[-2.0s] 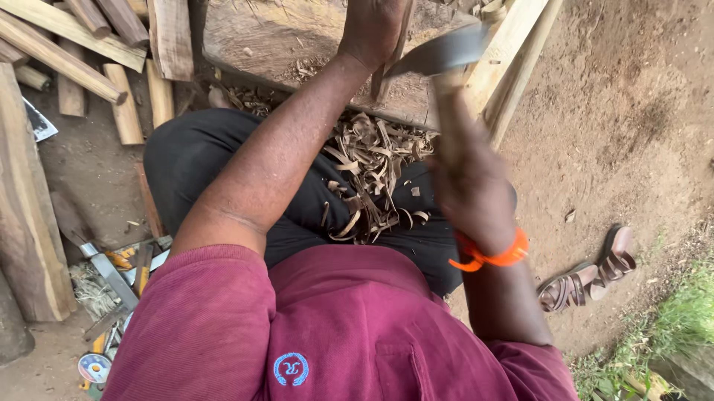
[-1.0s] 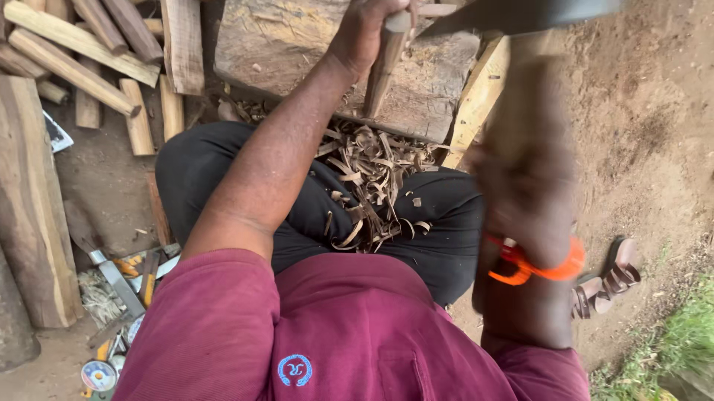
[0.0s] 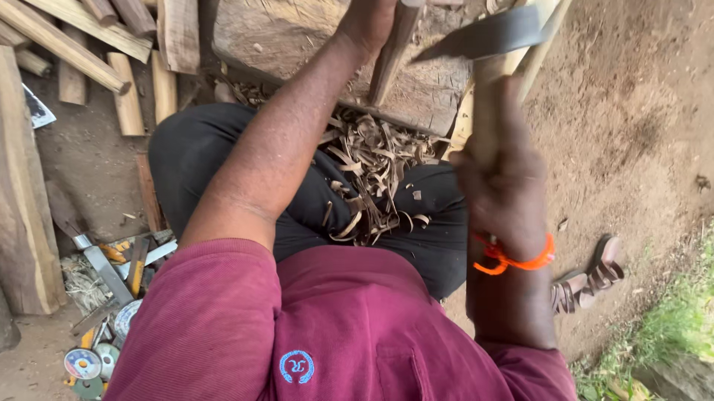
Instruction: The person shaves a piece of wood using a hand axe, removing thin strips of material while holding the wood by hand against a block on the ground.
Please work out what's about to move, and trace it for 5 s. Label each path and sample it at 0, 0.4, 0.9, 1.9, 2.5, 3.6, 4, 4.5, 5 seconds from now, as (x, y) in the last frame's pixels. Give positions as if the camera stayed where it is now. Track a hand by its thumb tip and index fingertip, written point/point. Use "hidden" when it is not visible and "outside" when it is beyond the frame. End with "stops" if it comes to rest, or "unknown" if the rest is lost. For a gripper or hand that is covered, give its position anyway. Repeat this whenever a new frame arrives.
hand axe with curved steel head and wooden handle: (491, 71) (452, 86) (437, 96) (614, 48) (542, 56) (414, 94) (439, 82) (493, 72) (500, 57)
left hand: outside/(414, 2) outside outside outside outside outside outside outside outside/(417, 2)
right hand: (457, 159)/(507, 84) (437, 152)/(462, 81) (430, 164)/(451, 96) (507, 155)/(606, 84) (475, 160)/(546, 78) (424, 159)/(433, 91) (430, 162)/(444, 98) (468, 164)/(509, 82) (466, 152)/(527, 72)

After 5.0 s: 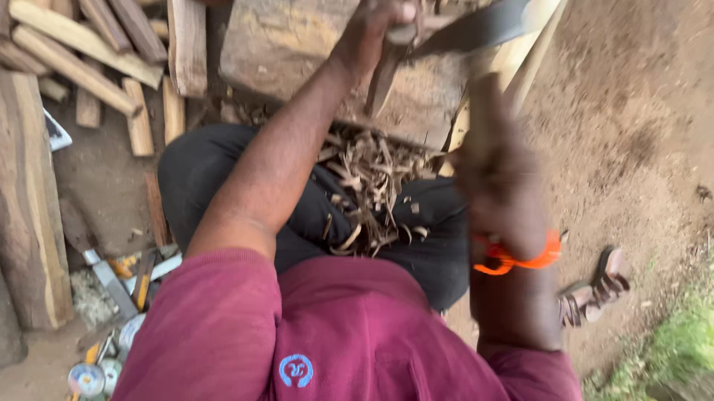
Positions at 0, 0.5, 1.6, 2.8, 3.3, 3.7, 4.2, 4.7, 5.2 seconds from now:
hand axe with curved steel head and wooden handle: (482, 69) (443, 94) (543, 62) (409, 111) (407, 113) (425, 99) (480, 80) (475, 63) (452, 74)
short dark faceted wood piece: (387, 71) (386, 66) (379, 64) (379, 63) (379, 61) (379, 59) (380, 56) (388, 55) (381, 55)
left hand: (401, 12)/(407, 23) (389, 9)/(398, 12) (385, 0)/(393, 10) (385, 7)/(387, 19) unknown
right hand: (456, 158)/(506, 81) (439, 166)/(463, 87) (482, 152)/(561, 78) (420, 171)/(424, 101) (417, 172)/(419, 102) (426, 171)/(442, 96) (461, 169)/(493, 89) (457, 149)/(474, 79) (441, 146)/(475, 75)

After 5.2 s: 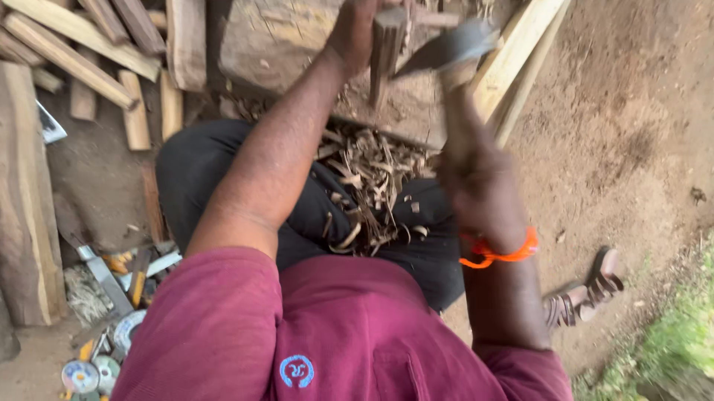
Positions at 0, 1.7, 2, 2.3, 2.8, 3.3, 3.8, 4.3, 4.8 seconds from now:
hand axe with curved steel head and wooden handle: (456, 80) (441, 95) (461, 83) (418, 106) (442, 110) (566, 63) (589, 58) (522, 60) (515, 64)
short dark faceted wood piece: (384, 58) (370, 61) (369, 58) (375, 60) (382, 58) stops
left hand: outside/(402, 13) outside/(378, 18) outside/(375, 16) outside/(376, 14) outside/(382, 5) (397, 1)/(403, 16) (396, 1)/(403, 19) outside/(401, 9) outside/(400, 7)
right hand: (444, 151)/(480, 81) (431, 175)/(447, 108) (440, 163)/(471, 97) (411, 166)/(428, 99) (428, 170)/(454, 105) (494, 163)/(590, 91) (499, 163)/(590, 99) (465, 160)/(525, 89) (466, 156)/(520, 79)

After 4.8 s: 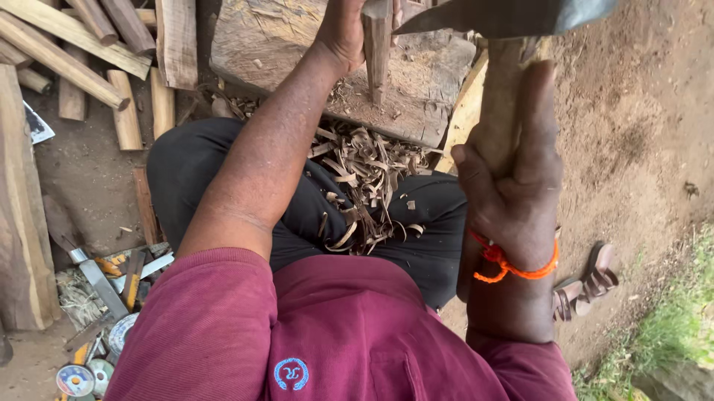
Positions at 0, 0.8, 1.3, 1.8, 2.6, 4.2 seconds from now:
hand axe with curved steel head and wooden handle: (513, 60) (414, 105) (431, 96) (431, 109) (488, 52) (473, 76)
left hand: outside outside/(371, 2) outside/(374, 4) outside outside/(415, 13) outside/(383, 3)
right hand: (463, 153)/(518, 75) (417, 165)/(430, 98) (419, 165)/(439, 95) (417, 171)/(442, 107) (460, 151)/(514, 62) (443, 161)/(472, 92)

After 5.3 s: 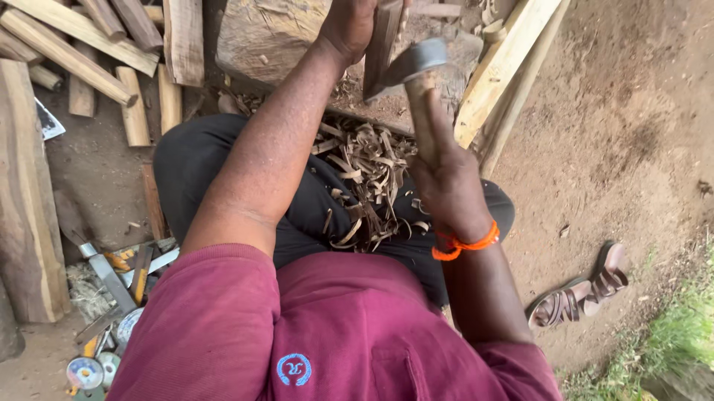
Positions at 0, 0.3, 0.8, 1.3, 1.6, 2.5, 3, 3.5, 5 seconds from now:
hand axe with curved steel head and wooden handle: (422, 89) (492, 67) (555, 60) (540, 63) (462, 64) (427, 103) (468, 108) stops
short dark faceted wood piece: (382, 47) (379, 56) (376, 54) (377, 56) (366, 55) (376, 50) (412, 42) (405, 46) (385, 91)
left hand: outside/(399, 1) outside/(405, 10) outside (400, 2)/(408, 15) outside/(405, 10) outside (434, 9)/outside (427, 47)/outside (400, 96)/(391, 63)
right hand: (412, 163)/(440, 84) (444, 168)/(468, 91) (477, 166)/(546, 97) (480, 160)/(554, 93) (445, 153)/(489, 63) (431, 172)/(442, 100) (450, 165)/(481, 109) (451, 164)/(487, 103) (445, 158)/(491, 106)

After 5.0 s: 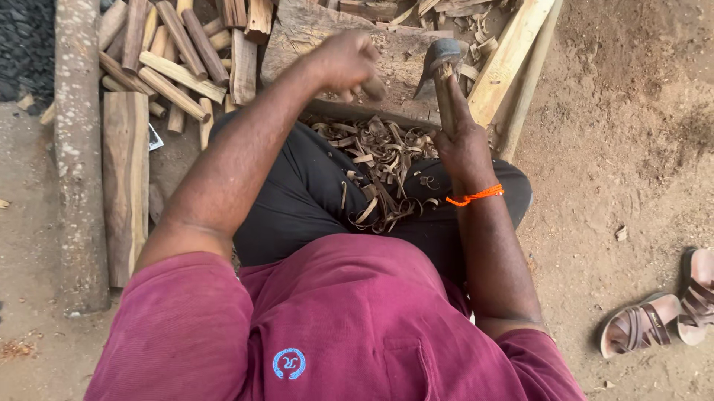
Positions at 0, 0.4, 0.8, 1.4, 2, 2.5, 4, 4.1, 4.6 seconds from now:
hand axe with curved steel head and wooden handle: (443, 80) (432, 93) (425, 63) (447, 0) (438, 28) (410, 41) (391, 54) (386, 83) (409, 79)
short dark faceted wood piece: (369, 80) (366, 63) (368, 61) (370, 62) (375, 67) (374, 67) (374, 64) stops
left hand: (379, 80)/(373, 59) (380, 22)/(368, 29) (373, 6)/(384, 35) (374, 7)/(389, 35) (374, 9)/(388, 37) (372, 13)/(386, 35) (368, 12)/(390, 40) (369, 12)/(392, 37) (382, 11)/(393, 22)
right hand: (431, 133)/(454, 74) (423, 151)/(445, 91) (433, 134)/(439, 60) (429, 102)/(450, 13) (430, 111)/(455, 34) (405, 121)/(393, 35) (402, 122)/(393, 53) (399, 139)/(392, 75) (412, 140)/(416, 72)

